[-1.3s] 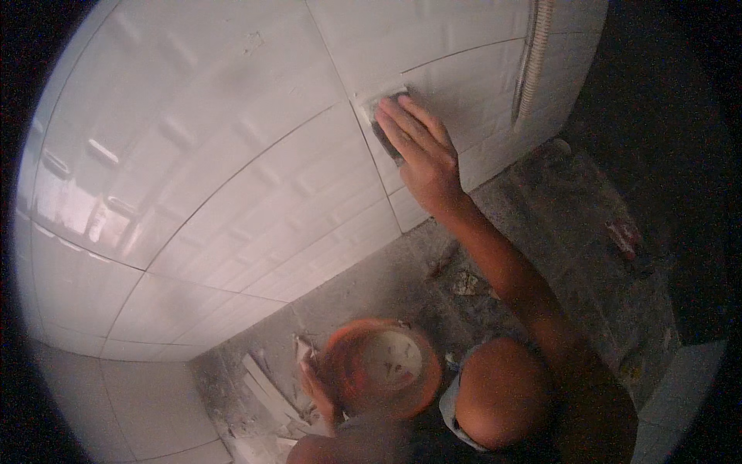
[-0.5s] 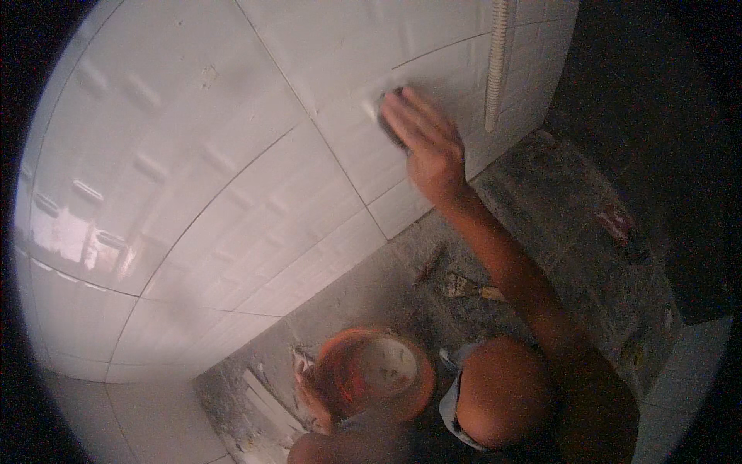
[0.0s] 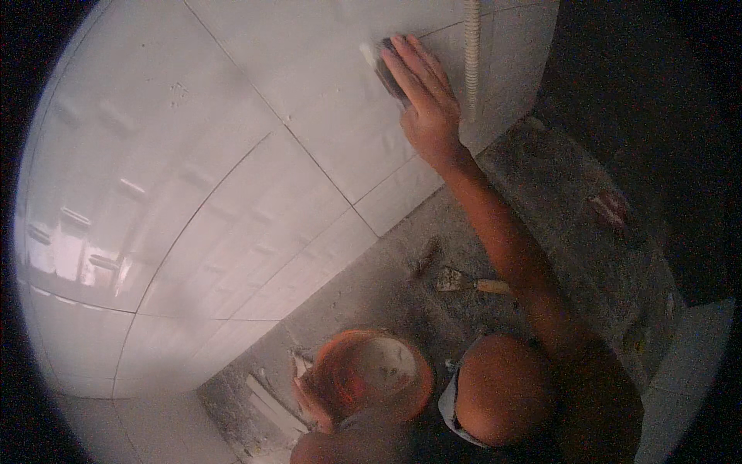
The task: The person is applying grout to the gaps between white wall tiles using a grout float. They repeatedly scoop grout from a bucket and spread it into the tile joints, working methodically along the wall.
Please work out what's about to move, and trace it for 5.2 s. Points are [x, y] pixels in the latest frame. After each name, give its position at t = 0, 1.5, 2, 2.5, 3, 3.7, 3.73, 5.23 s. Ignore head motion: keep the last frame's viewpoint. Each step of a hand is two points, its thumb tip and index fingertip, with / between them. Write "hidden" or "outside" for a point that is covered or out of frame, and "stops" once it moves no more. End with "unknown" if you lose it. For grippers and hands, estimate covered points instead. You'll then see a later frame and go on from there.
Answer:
small rubber grout float: [386, 66] [442, 83] [447, 92] [457, 121] [358, 278] [318, 232] [320, 229] [316, 217]
chrome shower head: hidden hidden hidden [420, 53] [420, 53] [420, 53] [420, 53] [607, 49]
ribbed shower hose: [472, 114] [472, 114] [472, 114] [472, 114] [472, 114] [472, 114] [472, 114] [472, 160]
left hand: [299, 372]/[311, 362] [285, 391]/[293, 381] [287, 394]/[291, 384] [290, 343]/[287, 329] [307, 356]/[301, 348] [338, 243]/[330, 230] [335, 243]/[328, 229] [322, 233]/[329, 225]
right hand: [407, 93]/[382, 59] [458, 102]/[443, 65] [463, 114]/[449, 78] [470, 146]/[462, 112] [375, 285]/[371, 258] [338, 229]/[331, 212] [343, 214]/[342, 191] [618, 22]/outside

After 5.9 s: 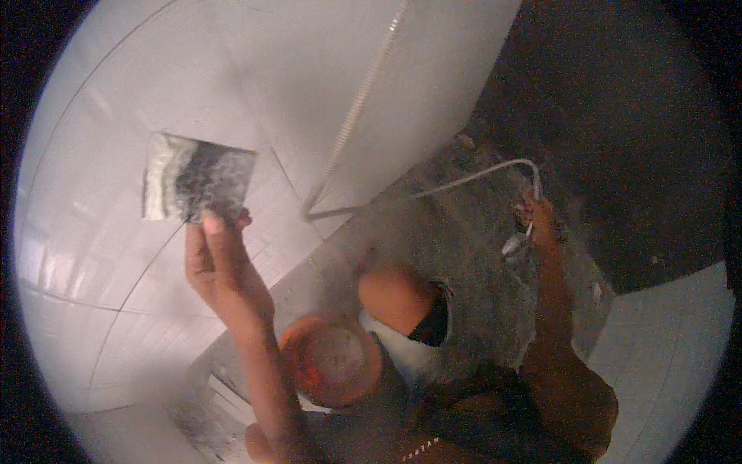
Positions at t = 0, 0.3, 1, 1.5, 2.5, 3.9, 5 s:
small rubber grout float: [197, 180] [201, 178] [159, 229] [181, 341] [378, 462] hidden [573, 314]
chrome shower head: [516, 247] [485, 253] [500, 246] [507, 269] [567, 303] stops
ribbed shower hose: [308, 215] [310, 181] [318, 165] [340, 157] [496, 194] stops
orange bucket: [330, 360] [330, 360] [330, 360] [330, 360] [330, 360] [430, 430] outside
left hand: [203, 218]/[222, 206] [213, 211]/[226, 207] [180, 252]/[182, 260] [172, 370]/[196, 376] outside outside/[359, 453] [259, 451]/[245, 429]
right hand: [540, 195]/[537, 196] [505, 209]/[501, 210] [507, 211]/[499, 207] [464, 223]/[455, 221] [426, 462]/[388, 455] [406, 446]/[395, 440] [597, 294]/[564, 263]

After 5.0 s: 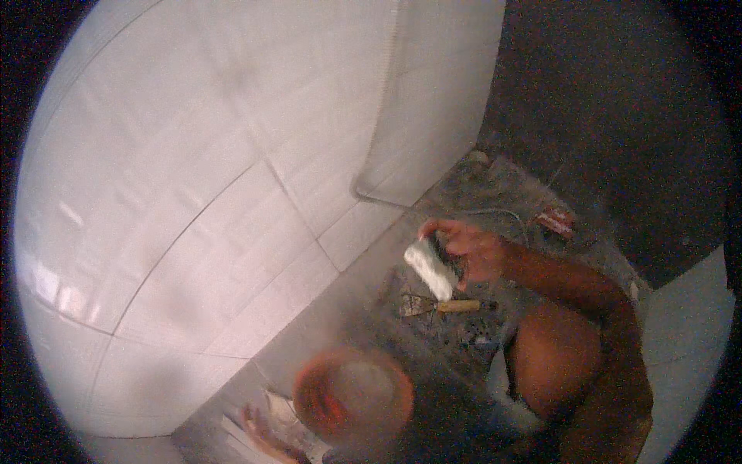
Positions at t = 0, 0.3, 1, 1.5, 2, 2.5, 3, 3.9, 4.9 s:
small rubber grout float: [432, 264] [456, 127] [442, 36] [452, 41] [461, 63] [447, 33] [479, 51] [504, 56] [479, 66]
left hand: [250, 415]/[242, 403] [263, 366]/[251, 338] [253, 459]/[259, 439] outside/[283, 443] [321, 459]/[314, 413] unknown
right hand: [443, 244]/[417, 230] [469, 150]/[465, 135] [462, 68]/[457, 31] [467, 71]/[458, 40] [477, 82]/[464, 49] [464, 64]/[455, 27] [471, 58]/[478, 56] [497, 57]/[503, 51] [470, 72]/[478, 58]

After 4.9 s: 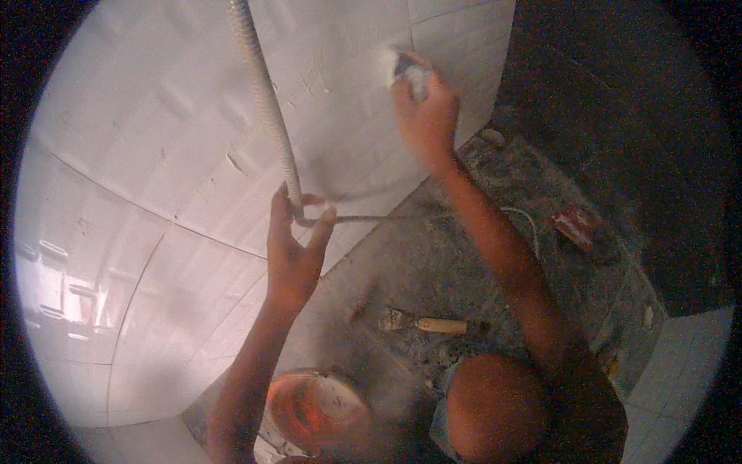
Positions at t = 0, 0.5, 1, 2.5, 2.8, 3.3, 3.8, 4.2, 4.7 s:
small rubber grout float: [408, 72] [453, 38] [359, 95] [450, 47] [359, 93] [389, 70] [411, 127] [383, 124] [297, 140]
ribbed shower hose: [301, 217] [325, 326] [333, 325] [333, 309] [332, 302] [332, 297] [337, 301] [338, 301] [351, 301]
left hand: [324, 215]/[301, 185] [344, 325]/[346, 312] [357, 329]/[358, 312] [354, 321]/[354, 298] [352, 312]/[352, 289] [350, 308]/[349, 284] [349, 311]/[349, 288] [355, 312]/[354, 288] [359, 312]/[358, 293]
right hand: [398, 82]/[406, 62] [435, 42]/[446, 22] [362, 103]/[372, 69] [431, 54]/[443, 48] [353, 101]/[366, 85] [379, 74]/[389, 60] [393, 145]/[398, 128] [378, 131]/[381, 132] [317, 163]/[318, 132]

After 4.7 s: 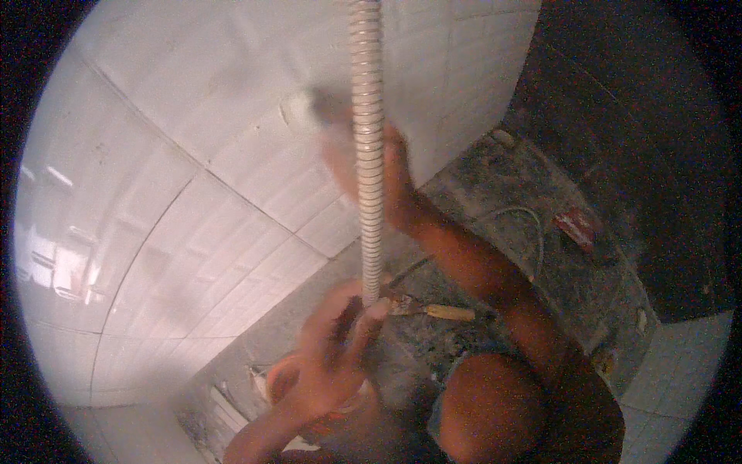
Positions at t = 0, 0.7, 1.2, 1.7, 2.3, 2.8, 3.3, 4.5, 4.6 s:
small rubber grout float: [315, 113] [306, 120] [247, 163] [307, 96] [277, 113] [228, 139] [245, 126] [375, 63] [375, 60]
ribbed shower hose: [371, 296] [387, 327] [413, 325] [422, 311] [430, 308] [422, 313] [440, 312] [432, 307] [434, 307]
left hand: [380, 308]/[378, 287] [395, 343]/[396, 316] [418, 348]/[416, 311] [422, 334]/[413, 297] [437, 327]/[425, 286] [430, 334]/[416, 294] [449, 335]/[438, 290] [443, 324]/[431, 286] [444, 324]/[433, 287]
right hand: [335, 140]/[341, 106] [299, 136]/[305, 106] [265, 171]/[229, 142] [347, 105]/[292, 108] [318, 122]/[268, 126] [272, 145]/[219, 151] [294, 142]/[232, 150] [399, 89]/[347, 80] [401, 88]/[349, 78]

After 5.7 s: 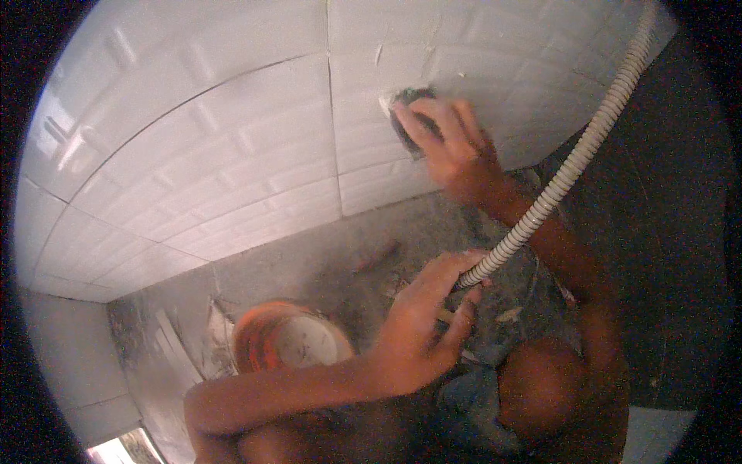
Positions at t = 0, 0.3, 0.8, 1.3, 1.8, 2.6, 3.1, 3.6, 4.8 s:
small rubber grout float: [408, 115] [359, 46] [460, 54] [470, 56] [346, 13] [561, 63] outside [507, 93] [607, 115]
ribbed shower hose: [468, 278] [471, 275] [485, 273] [483, 275] [454, 219] [429, 204] [427, 196] [489, 199] [499, 156]
left hand: [471, 302]/[481, 260] [471, 300]/[481, 259] [482, 295]/[493, 254] [478, 297]/[493, 254] [455, 239]/[467, 208] [438, 216]/[438, 201] [438, 207]/[433, 187] [500, 213]/[496, 190] [499, 210]/[489, 145]
right hand: [430, 139]/[398, 108] [393, 92]/[352, 67] [481, 93]/[444, 62] [491, 98]/[459, 64] [370, 59]/[356, 40] [554, 67]/[562, 54] [430, 19]/outside [494, 96]/[500, 82] [584, 116]/[608, 109]

